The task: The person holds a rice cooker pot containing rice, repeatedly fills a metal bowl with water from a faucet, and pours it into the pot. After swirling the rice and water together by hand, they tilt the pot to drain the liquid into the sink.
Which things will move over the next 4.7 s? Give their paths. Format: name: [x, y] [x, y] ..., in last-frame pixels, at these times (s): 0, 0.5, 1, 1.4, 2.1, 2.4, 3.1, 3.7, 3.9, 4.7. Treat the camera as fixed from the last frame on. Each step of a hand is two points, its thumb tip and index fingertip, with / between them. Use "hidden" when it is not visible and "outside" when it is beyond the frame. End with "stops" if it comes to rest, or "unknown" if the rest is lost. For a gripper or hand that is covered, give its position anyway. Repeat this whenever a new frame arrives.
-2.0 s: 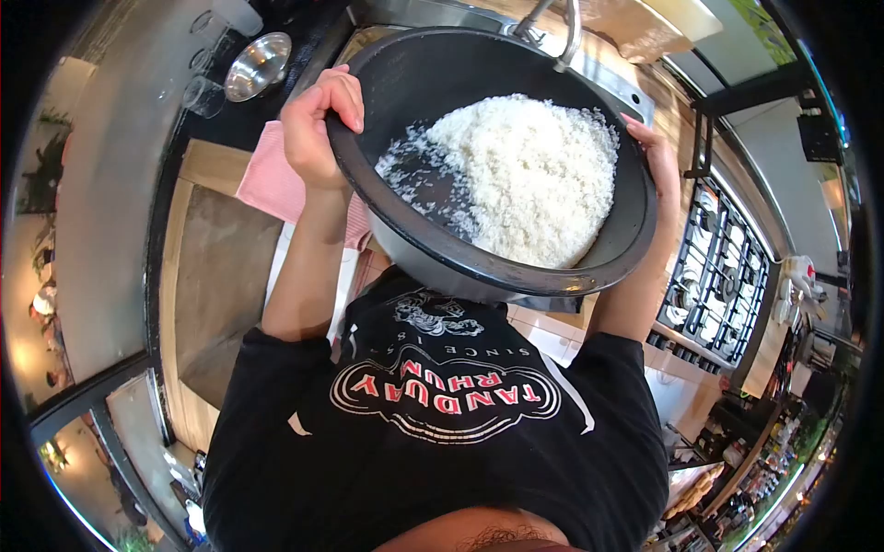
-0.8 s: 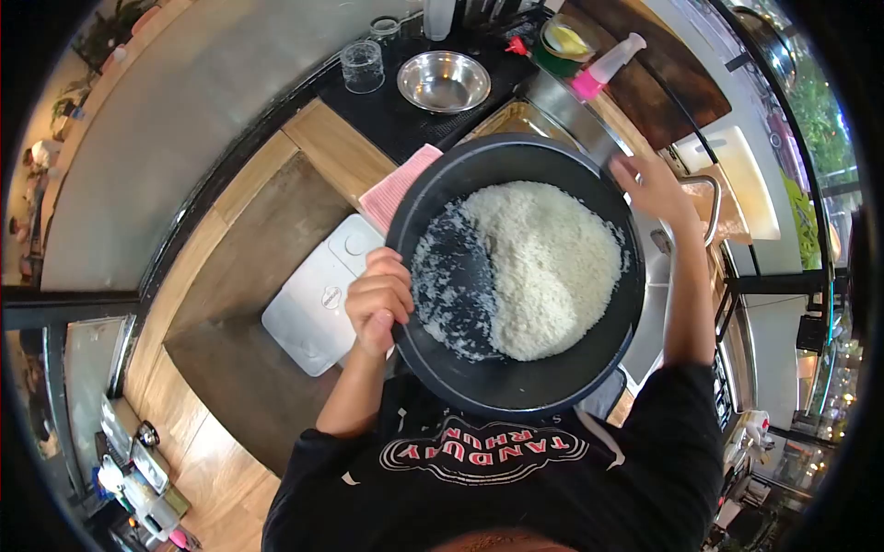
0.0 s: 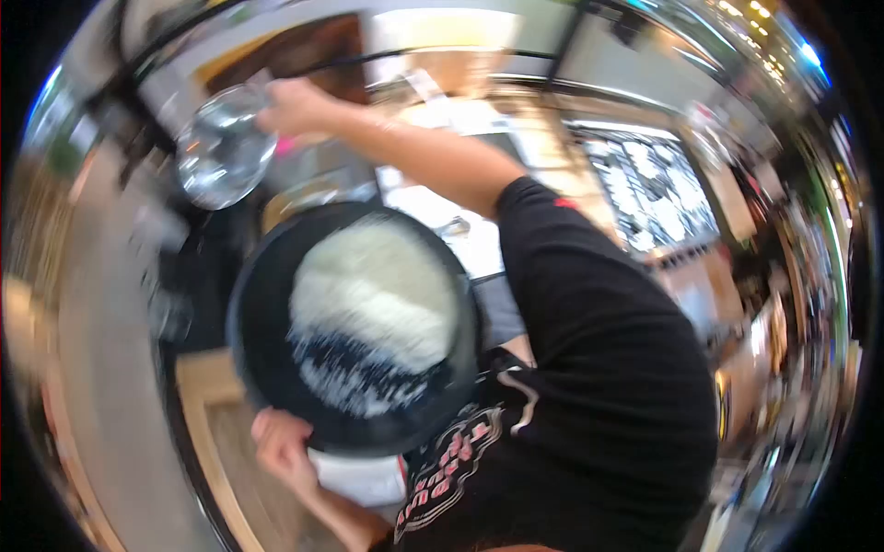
small metal bowl: [226, 146] [522, 150] [473, 187] [469, 188] [475, 177] [456, 174] [442, 176] [430, 191] [428, 188] hidden
left hand: [298, 427]/[305, 431] [408, 157]/[410, 151] [368, 163]/[371, 146] [397, 150]/[401, 133] [426, 140]/[437, 115] [494, 49]/[484, 53] unknown
right hand: [264, 114]/[278, 110] [526, 171]/[532, 175] [488, 205]/[481, 197] [484, 207]/[479, 197] [485, 195]/[484, 206] [475, 186]/[471, 185] [454, 192]/[450, 194] [442, 209]/[433, 212] [442, 204]/[435, 209] [432, 227]/[426, 230]

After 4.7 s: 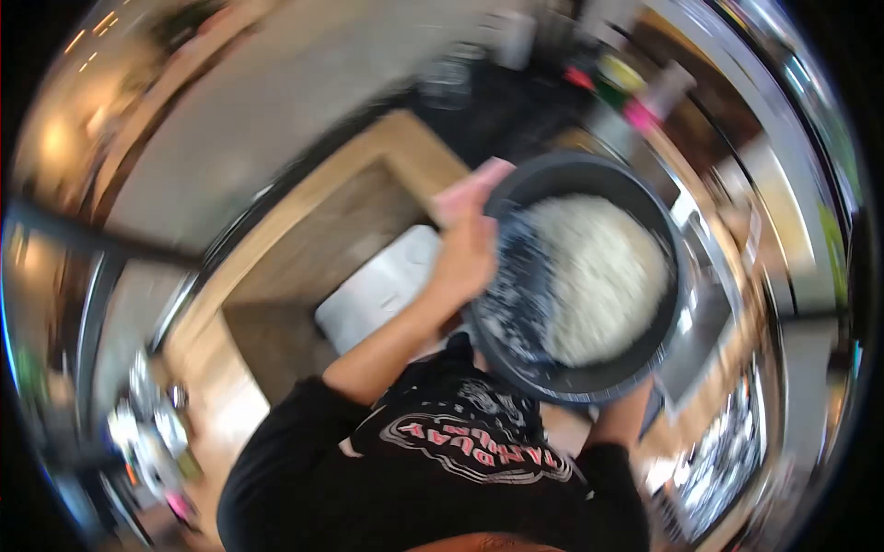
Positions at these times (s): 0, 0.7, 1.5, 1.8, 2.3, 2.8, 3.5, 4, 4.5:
left hand: [492, 215]/[487, 182] [477, 220]/[474, 194] [493, 217]/[493, 192] stops
right hand: [663, 292]/[654, 287] [655, 285]/[645, 283] [692, 312]/[682, 300] [694, 312]/[683, 301] [696, 304]/[687, 298] stops

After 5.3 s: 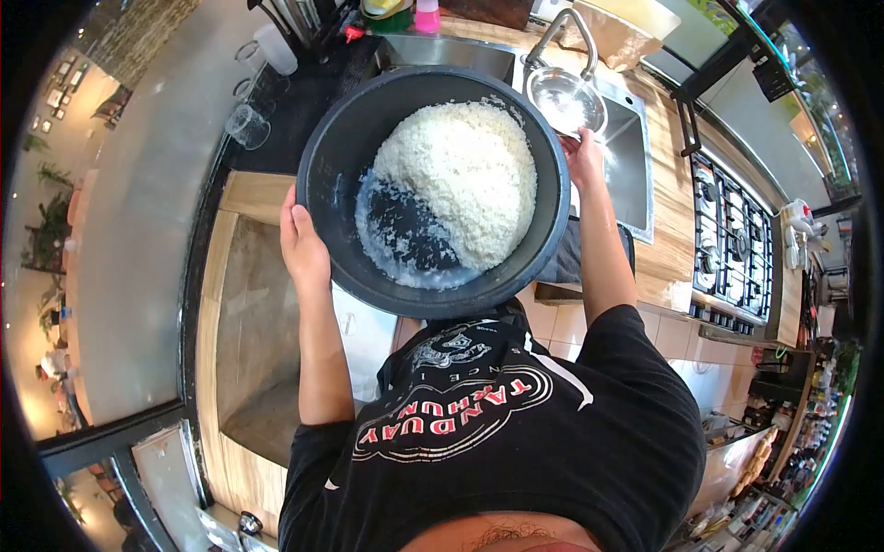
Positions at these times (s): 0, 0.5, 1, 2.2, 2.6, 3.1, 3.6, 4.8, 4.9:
small metal bowl: [565, 102] [568, 103] [568, 103] [572, 105] [571, 106] [573, 107] [571, 107] [612, 126] [611, 120]
right hand: [583, 126]/[566, 123] [583, 128]/[568, 125] [584, 127]/[568, 125] [586, 128]/[570, 125] [586, 129]/[569, 127] [585, 132]/[571, 129] [588, 133]/[573, 130] [642, 157]/[622, 155] [645, 151]/[624, 150]

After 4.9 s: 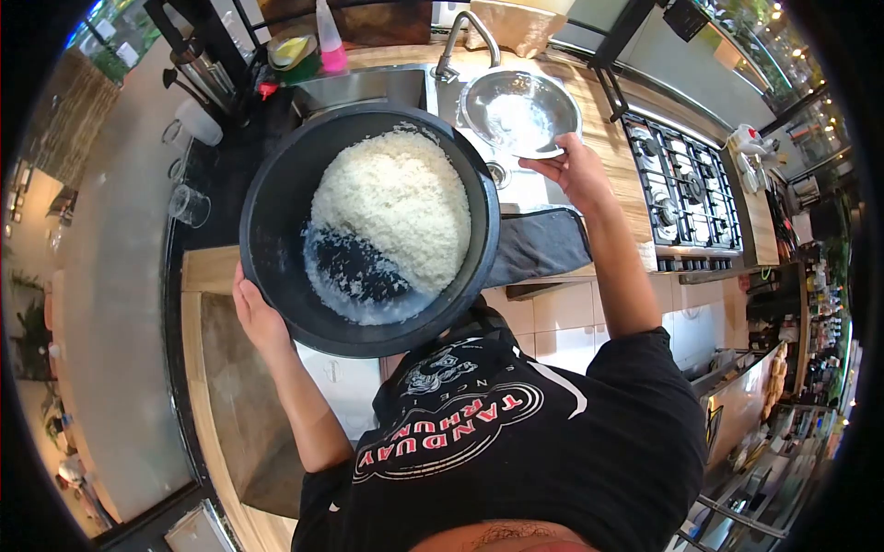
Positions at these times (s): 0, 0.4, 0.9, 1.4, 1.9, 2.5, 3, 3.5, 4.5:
black rice cooker pot: [370, 229] [364, 235] [356, 240] [359, 236] [368, 231] [371, 231] [371, 230] hidden hidden
small metal bowl: [521, 113] [466, 110] [411, 120] [457, 74] [484, 125] [476, 129] stops
right hand: [562, 133]/[541, 139] [517, 115]/[502, 130] [451, 121]/[457, 101] [511, 102]/[523, 65] [498, 143]/[491, 145] [487, 150]/[480, 154] stops

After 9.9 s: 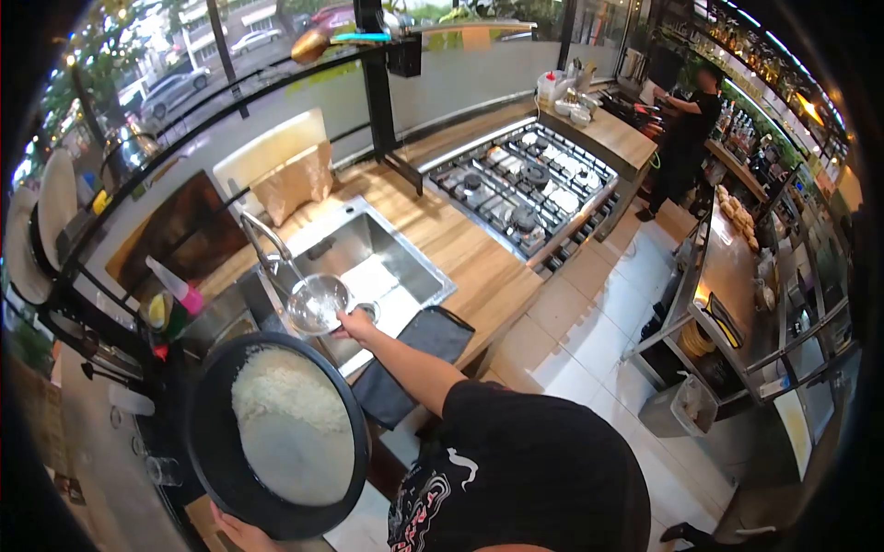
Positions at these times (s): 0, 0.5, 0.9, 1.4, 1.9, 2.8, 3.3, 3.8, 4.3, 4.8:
small metal bowl: [319, 304] [316, 306] [315, 306] [318, 304] [315, 308] [328, 288] [335, 280] [339, 282] [358, 258] [298, 307]
left hand: [218, 511]/[212, 495] [183, 422]/[177, 414] [185, 404]/[186, 411] stops
right hand: [336, 308]/[336, 314] [331, 323]/[343, 325] [332, 311]/[330, 319] [335, 318]/[336, 324] [332, 317]/[333, 322] [350, 295]/[348, 303] [354, 286]/[353, 294] [358, 288]/[356, 295] [383, 260]/[383, 268] [332, 295]/[341, 302]

